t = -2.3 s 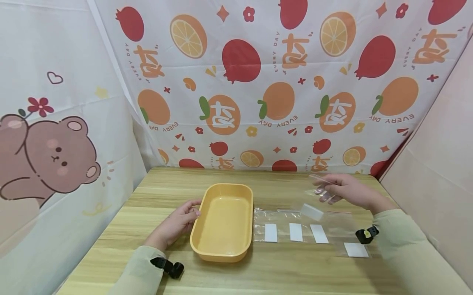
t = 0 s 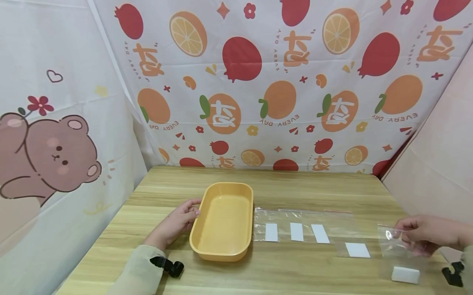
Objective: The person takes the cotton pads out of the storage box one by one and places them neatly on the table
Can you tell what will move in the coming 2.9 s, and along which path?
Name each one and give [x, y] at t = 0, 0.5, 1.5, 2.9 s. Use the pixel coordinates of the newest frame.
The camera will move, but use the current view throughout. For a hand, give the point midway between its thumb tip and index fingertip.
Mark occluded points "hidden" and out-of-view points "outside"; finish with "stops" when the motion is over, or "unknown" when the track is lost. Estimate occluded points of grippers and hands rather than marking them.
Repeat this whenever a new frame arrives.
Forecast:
clear zip bag with white cotton pad: [403, 256] [394, 247] [383, 239] [383, 237]
right hand: [388, 239] [373, 227] [359, 219] [353, 213]

